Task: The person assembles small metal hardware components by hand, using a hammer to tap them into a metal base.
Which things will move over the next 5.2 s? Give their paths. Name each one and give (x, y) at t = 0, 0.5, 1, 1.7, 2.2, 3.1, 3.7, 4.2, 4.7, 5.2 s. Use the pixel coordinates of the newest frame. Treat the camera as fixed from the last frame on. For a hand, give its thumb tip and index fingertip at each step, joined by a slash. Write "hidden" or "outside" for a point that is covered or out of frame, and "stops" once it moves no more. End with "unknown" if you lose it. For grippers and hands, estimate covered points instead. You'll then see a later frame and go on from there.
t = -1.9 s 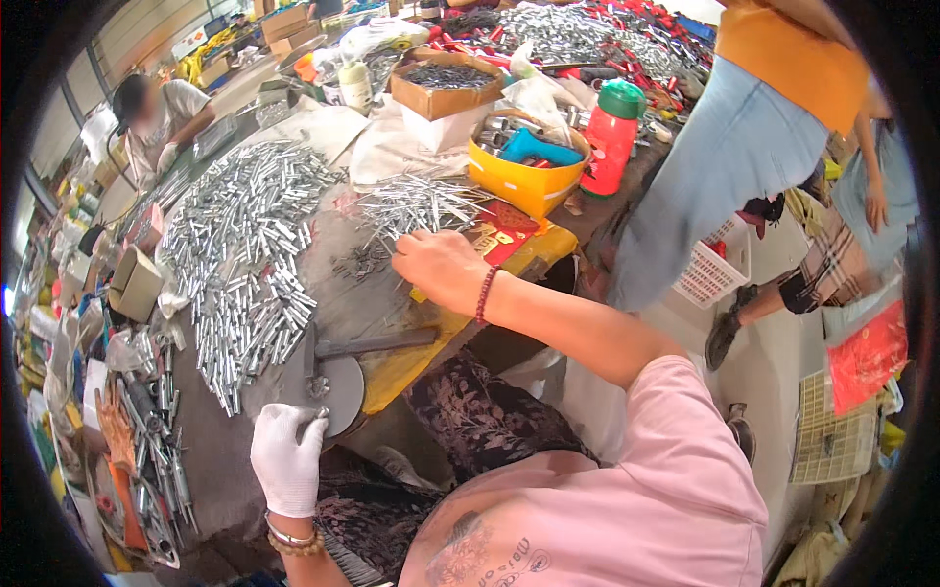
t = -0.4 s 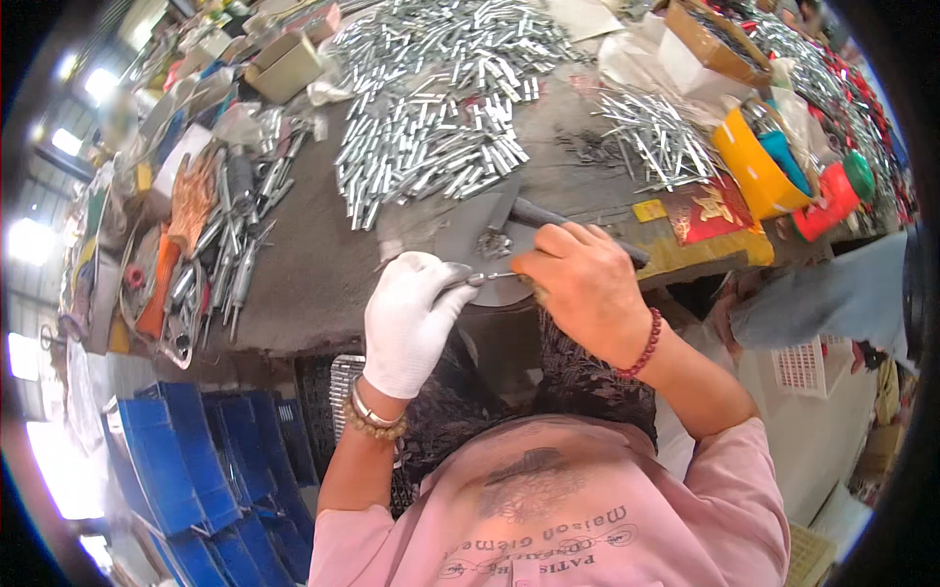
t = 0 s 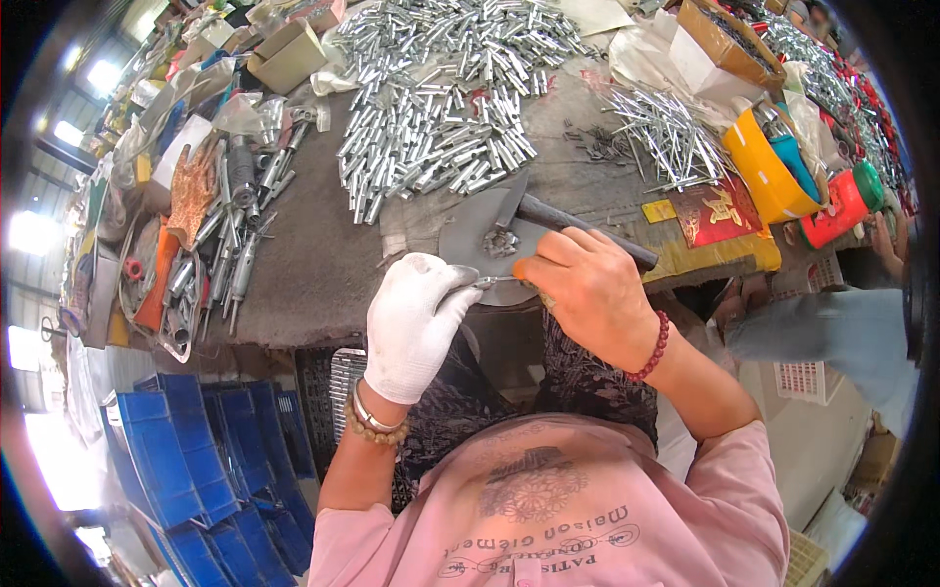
hammer with dark handle: (551, 219) (551, 219) (551, 219) (551, 219) (551, 219) (551, 219) (549, 241) (538, 230) (557, 211) (557, 211)
thin silver metal rod: (507, 279) (508, 280) (526, 274) (529, 272) (505, 278) (517, 274) (525, 272) (527, 270) (519, 315) (502, 342)
left hand: (471, 294)/(466, 280) (469, 297)/(467, 282) (472, 300)/(470, 287) (476, 299)/(473, 287) (475, 298)/(470, 286) (475, 292)/(470, 277) (475, 297)/(469, 285) (478, 298)/(471, 284) (475, 295)/(466, 265) (475, 317)/(443, 276)
right hand: (539, 283)/(526, 277) (540, 287)/(531, 281) (608, 186)/(595, 172) (587, 189)/(588, 168) (512, 275)/(467, 215) (499, 293)/(456, 249) (601, 285)/(562, 238) (586, 266)/(548, 223) (545, 345)/(538, 313) (519, 381)/(503, 352)

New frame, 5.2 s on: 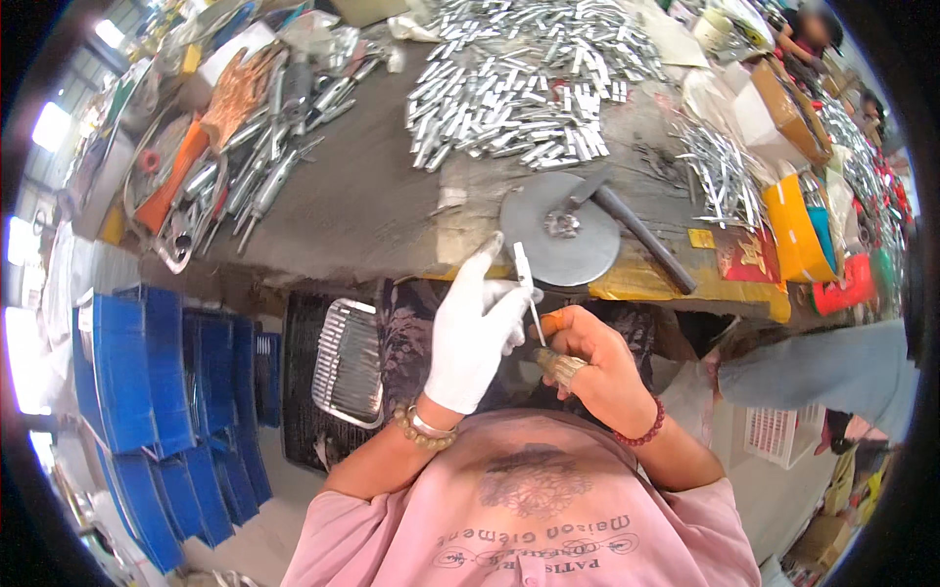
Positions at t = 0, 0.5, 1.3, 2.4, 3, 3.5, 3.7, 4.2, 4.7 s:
short silver metal sleeve: (523, 266) (350, 325) hidden hidden hidden hidden hidden hidden hidden
thin silver metal rod: (538, 323) (357, 340) hidden hidden hidden hidden hidden hidden hidden
short silver metal sleeve: hidden hidden hidden (462, 165) (543, 251) (539, 247) (541, 245) (537, 259) (533, 246)
thin silver metal rod: hidden hidden hidden (710, 223) (604, 253) (563, 255) (564, 250) (553, 265) (572, 248)
left hand: (519, 291)/(492, 242) (363, 341)/(340, 327) (314, 343)/(302, 344) (460, 160)/(453, 123) (533, 267)/(539, 244) (530, 263)/(528, 242) (528, 258)/(529, 238) (523, 271)/(527, 256) (524, 255)/(529, 247)
right hand: (545, 365)/(535, 333) (597, 270)/(615, 210) (576, 284)/(593, 229) (720, 242)/(718, 225) (633, 267)/(612, 242) (592, 274)/(585, 262) (591, 269)/(584, 257) (575, 278)/(565, 267) (657, 175)/(650, 148)

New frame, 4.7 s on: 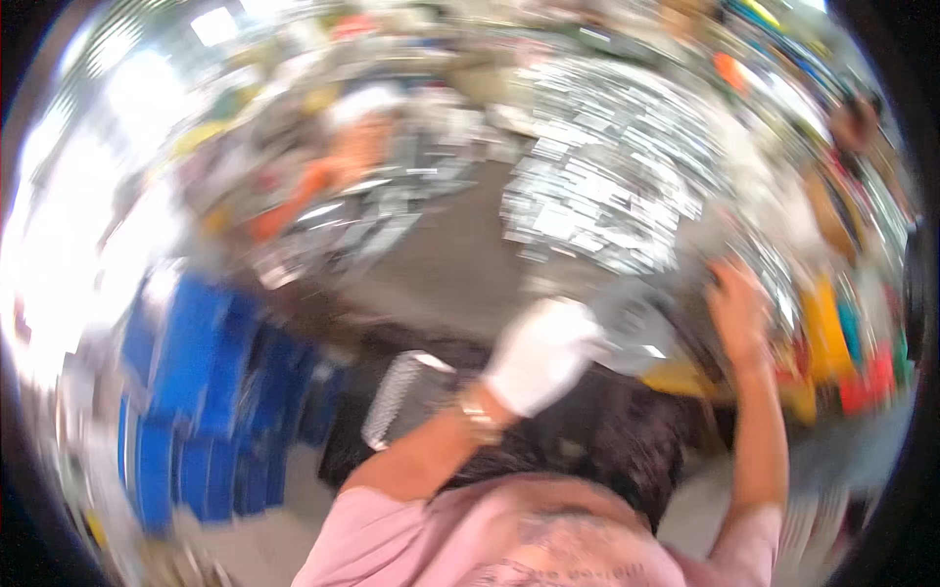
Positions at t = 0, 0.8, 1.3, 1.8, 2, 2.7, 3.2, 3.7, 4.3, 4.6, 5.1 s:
hammer with dark handle: (687, 323) (687, 323) (687, 323) (687, 323) (687, 323) (641, 315) (691, 325) (671, 338) (657, 355) (671, 339) (652, 344)
left hand: (592, 350)/(597, 344) (632, 346)/(620, 332) (630, 347)/(618, 335) (637, 349)/(625, 338) (629, 343)/(621, 336) (620, 341)/(614, 336) (626, 349)/(617, 351) (596, 358)/(600, 347) stops
right hand: (714, 290)/(711, 264) (742, 274)/(739, 262) (744, 279)/(743, 268) (760, 299)/(762, 265) (693, 318)/(700, 276) (647, 344)/(639, 297) (708, 352)/(700, 310) (694, 372)/(687, 325) (667, 391)/(657, 351) (681, 381)/(677, 345) (673, 383)/(664, 340)

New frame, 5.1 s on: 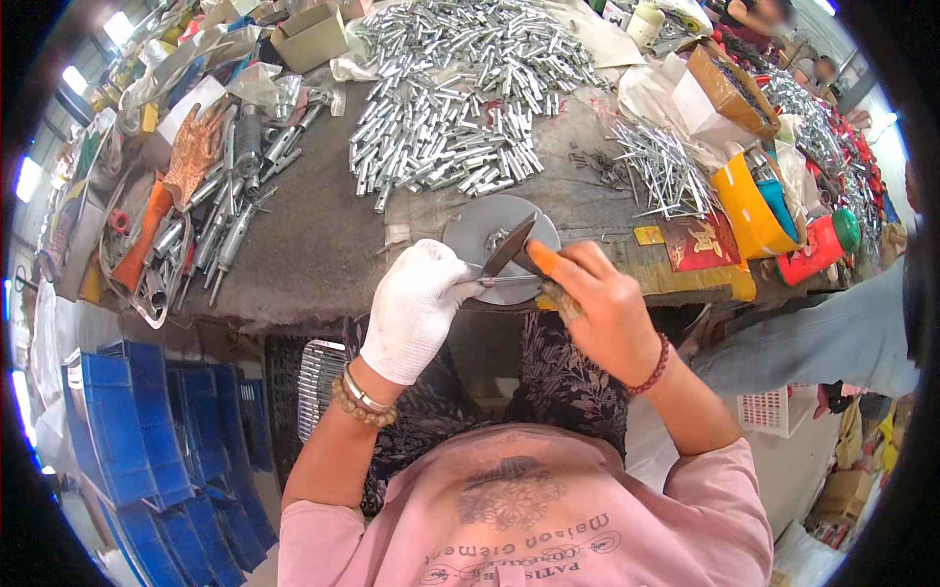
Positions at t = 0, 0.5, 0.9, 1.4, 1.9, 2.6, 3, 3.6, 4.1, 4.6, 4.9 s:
hammer with dark handle: (527, 255) (548, 248) stops
short silver metal sleeve: (482, 282) (479, 286) (480, 282) (404, 306) (317, 411) hidden hidden hidden hidden hidden hidden
thin silver metal rod: (519, 279) (513, 301) (503, 325) (441, 364) hidden hidden hidden hidden hidden hidden hidden
short silver metal sleeve: hidden hidden hidden hidden hidden hidden hidden (397, 238) (469, 274) stops
thin silver metal rod: hidden hidden hidden hidden hidden hidden hidden hidden (524, 276) (506, 275) (503, 278)
left hand: (467, 289)/(469, 277) (467, 294)/(472, 275) (465, 317)/(447, 271) (408, 336)/(376, 298) (319, 407)/(308, 405) (244, 381)/(245, 377) (363, 212)/(347, 190) (396, 238)/(396, 213) (459, 285)/(456, 268) (460, 286)/(464, 270) (459, 289)/(462, 274)
right hand: (569, 290)/(538, 247) (546, 320)/(545, 301) (519, 365)/(504, 336) (532, 333)/(514, 293) (559, 280)/(548, 249) (537, 300)/(523, 271) (527, 330)/(515, 294) (646, 217)/(630, 199) (547, 284)/(537, 264) (540, 286)/(537, 280) (539, 285)/(531, 280)

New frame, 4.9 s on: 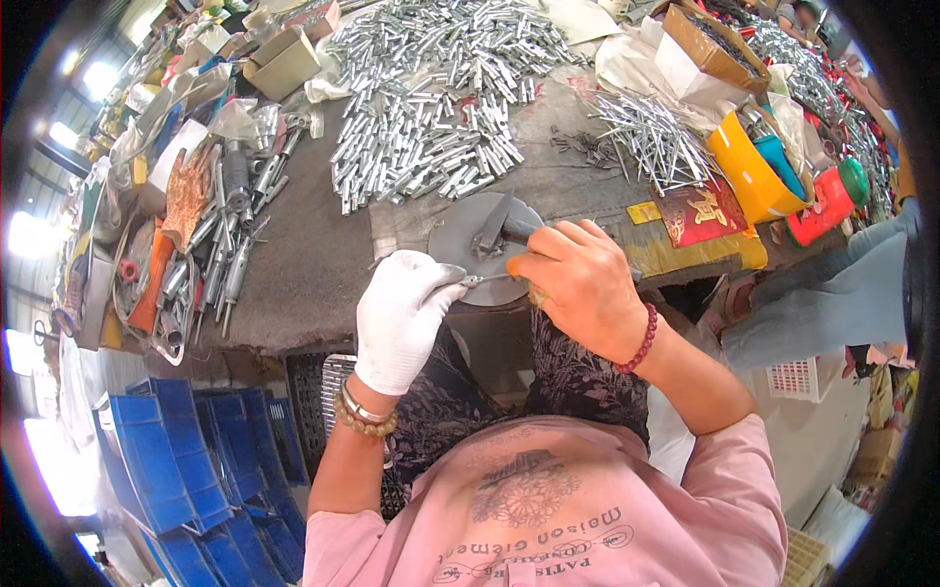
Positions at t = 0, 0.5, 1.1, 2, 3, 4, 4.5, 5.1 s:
hammer with dark handle: (521, 233) (521, 233) (521, 233) (521, 233) (521, 233) (515, 242) (544, 234) (516, 238)
thin silver metal rod: (495, 277) (513, 274) (517, 273) (489, 279) hidden (519, 283) (518, 266) (516, 275)
right hand: (533, 280)/(523, 276) (578, 204)/(567, 191) (570, 157)/(565, 145) (500, 277)/(458, 228) (467, 289)/(423, 249) (564, 283)/(520, 247) (566, 279)/(523, 242) (556, 260)/(526, 228)

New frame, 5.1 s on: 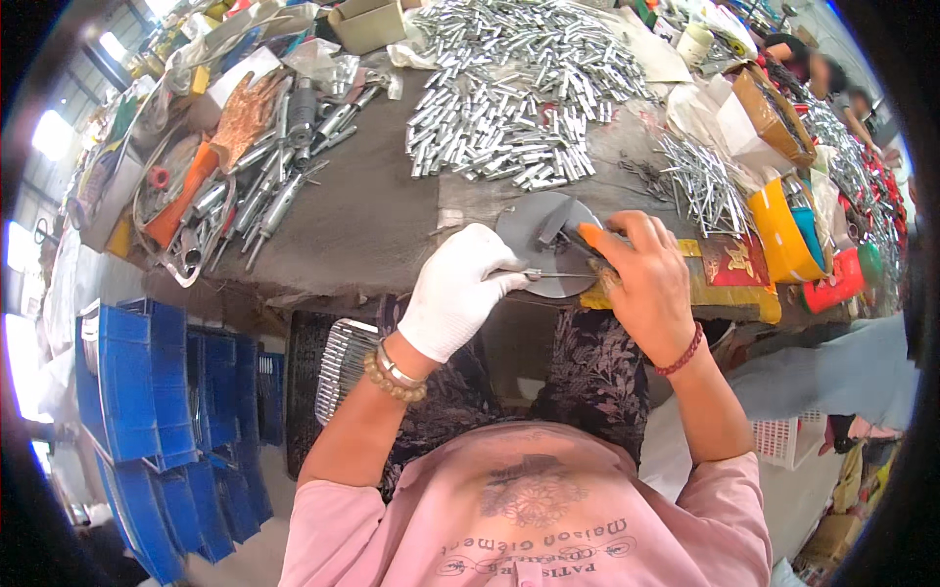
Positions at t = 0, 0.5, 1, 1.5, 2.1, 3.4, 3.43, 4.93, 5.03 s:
short silver metal sleeve: (527, 274) (531, 270) (472, 280) (335, 392) hidden hidden hidden hidden hidden
thin silver metal rod: (567, 274) (547, 316) (498, 344) hidden hidden hidden hidden hidden hidden
left hand: (515, 284)/(512, 269) (507, 300)/(498, 257) (476, 314)/(442, 271) (344, 391)/(327, 388) (351, 371)/(338, 378) (414, 171)/(401, 148) (409, 170)/(395, 145) (503, 274)/(506, 257) (503, 274)/(506, 259)
right hand: (606, 269)/(589, 232) (557, 355)/(554, 325) (555, 344)/(545, 301) (596, 279)/(585, 242) (585, 269)/(579, 236) (579, 333)/(575, 306) (580, 334)/(578, 307) (578, 287)/(573, 273) (580, 283)/(578, 270)

